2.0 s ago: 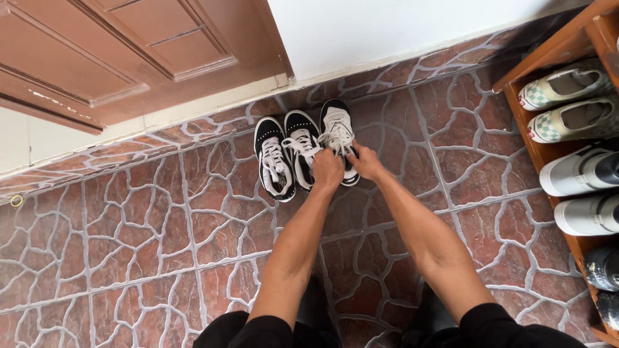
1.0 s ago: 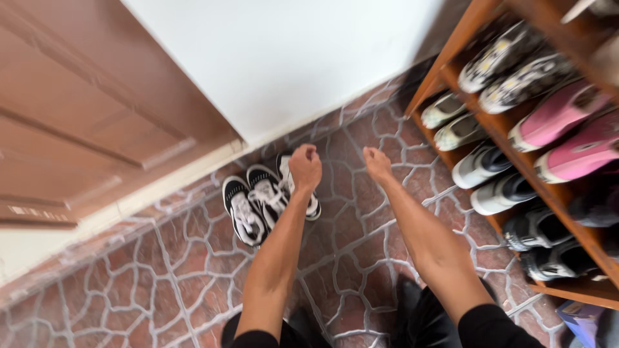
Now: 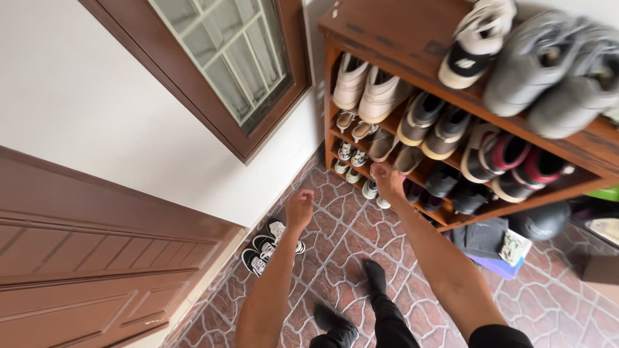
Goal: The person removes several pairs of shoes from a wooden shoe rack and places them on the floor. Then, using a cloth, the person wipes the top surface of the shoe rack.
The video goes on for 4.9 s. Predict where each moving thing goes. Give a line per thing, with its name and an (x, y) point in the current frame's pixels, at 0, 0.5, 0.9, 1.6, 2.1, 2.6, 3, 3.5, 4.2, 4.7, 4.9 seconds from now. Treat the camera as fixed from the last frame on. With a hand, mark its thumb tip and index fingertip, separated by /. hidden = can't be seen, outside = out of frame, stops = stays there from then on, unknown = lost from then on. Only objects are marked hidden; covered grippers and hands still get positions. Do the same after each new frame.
white and black sneaker: (476, 43) (476, 43) (476, 43) (476, 43) (477, 34) (476, 39) (474, 36) (465, 40) (435, 56) (370, 99) (353, 120)
left hand: (310, 195)/(312, 193) (334, 145)/(336, 143) (368, 120)/(370, 118) (414, 47)/(413, 50) (459, 28)/(450, 31) (467, 44)/(462, 50) (461, 45)/(455, 51) (451, 53)/(448, 57) (426, 78)/(424, 72) (365, 116)/(350, 100) (352, 145)/(336, 128)
right hand: (374, 170)/(372, 166) (427, 128)/(424, 125) (447, 103)/(449, 97) (460, 67)/(485, 56) (486, 53)/(489, 57) (477, 49)/(473, 51) (473, 53)/(473, 50) (469, 62)/(462, 60) (445, 82)/(439, 73) (383, 117)/(377, 105) (366, 144)/(361, 129)

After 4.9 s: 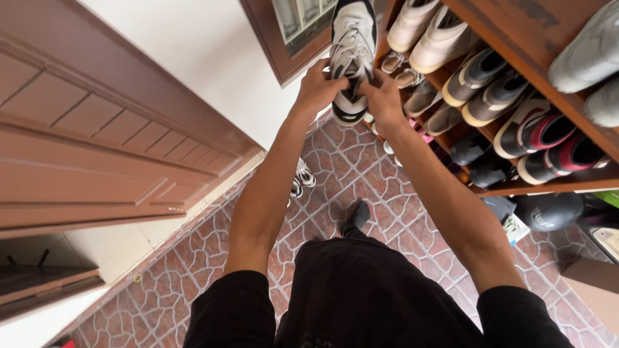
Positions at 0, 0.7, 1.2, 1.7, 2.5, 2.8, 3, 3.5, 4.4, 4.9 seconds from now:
white and black sneaker: (352, 58) (325, 142) (323, 178) (314, 190) (299, 203) (300, 205) (299, 206) (296, 206) (324, 166) (324, 166)
left hand: (346, 84)/(337, 64) (330, 159)/(314, 146) (330, 193)/(317, 183) (321, 198)/(305, 196) (304, 205)/(298, 204) (303, 206)/(298, 204) (302, 207)/(298, 205) (298, 209)/(294, 209) (289, 206)/(283, 200) (289, 201)/(288, 199)
right hand: (361, 87)/(361, 70) (342, 157)/(336, 145) (339, 190)/(332, 181) (329, 196)/(324, 193) (310, 205)/(307, 201) (309, 204)/(307, 201) (307, 205)/(306, 202) (304, 205)/(303, 198) (305, 199)/(310, 189) (310, 192)/(311, 185)

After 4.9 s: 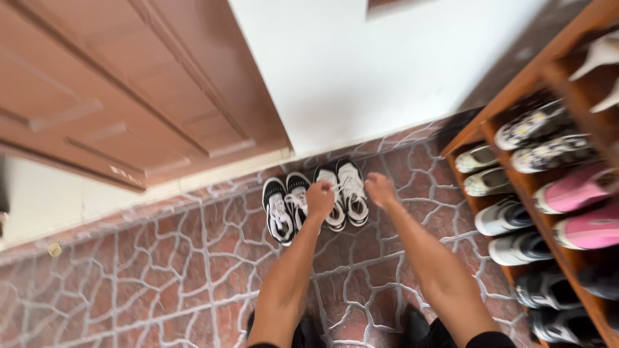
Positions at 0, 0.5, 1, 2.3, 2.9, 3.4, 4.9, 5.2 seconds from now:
left hand: (331, 188)/(329, 184) (350, 151)/(352, 147) outside unknown
right hand: (366, 180)/(370, 171) (418, 120)/(415, 116) outside unknown

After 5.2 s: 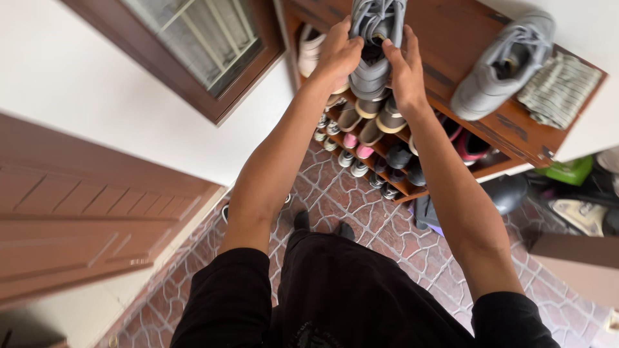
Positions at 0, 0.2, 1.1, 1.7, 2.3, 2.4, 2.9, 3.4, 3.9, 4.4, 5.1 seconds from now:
gray sneaker: (374, 41) (358, 48) (305, 127) (283, 155) (285, 192) (283, 193) (282, 206) (282, 219) stops
left hand: (359, 40)/(364, 24) (344, 49)/(338, 24) (305, 144)/(290, 128) (292, 181)/(270, 164) (297, 214)/(278, 201) (295, 213)/(274, 205) (291, 222)/(277, 216) (286, 231)/(278, 226) stops
right hand: (388, 43)/(405, 26) (374, 55)/(389, 30) (327, 136)/(324, 110) (307, 162)/(303, 142) (309, 200)/(304, 186) (307, 203)/(300, 189) (298, 214)/(295, 203) (294, 225)/(293, 216) stops

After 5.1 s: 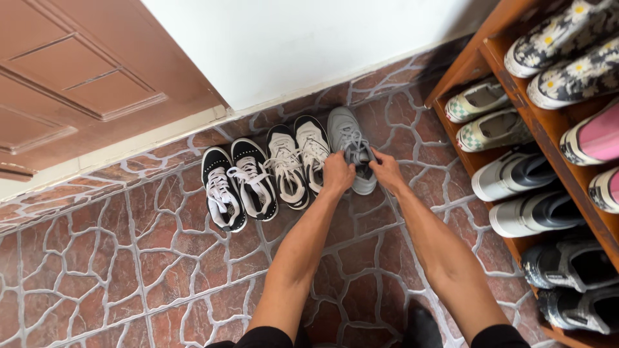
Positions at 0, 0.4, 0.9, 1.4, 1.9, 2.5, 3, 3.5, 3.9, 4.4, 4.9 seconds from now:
left hand: (353, 165)/(342, 153) (341, 157)/(338, 150) (343, 130)/(344, 120) outside unknown
right hand: (371, 163)/(370, 146) (378, 152)/(389, 141) (441, 137)/(452, 125) outside unknown

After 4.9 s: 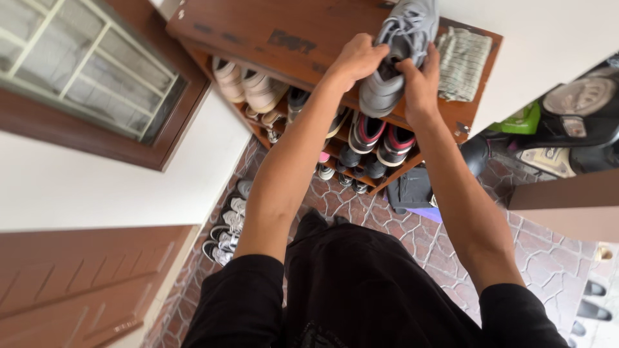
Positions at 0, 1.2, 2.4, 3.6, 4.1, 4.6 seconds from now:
gray sneaker: (398, 55) (252, 166) (265, 215) (269, 218) (265, 222) (265, 226)
left hand: (386, 49)/(379, 61) (232, 171)/(231, 162) (265, 235)/(256, 225) (273, 225)/(270, 230) (268, 229)/(263, 232) (268, 231)/(263, 233)
right hand: (402, 68)/(424, 44) (256, 174)/(262, 129) (279, 230)/(273, 202) (280, 222)/(277, 214) (274, 225)/(270, 219) (274, 227)/(270, 223)

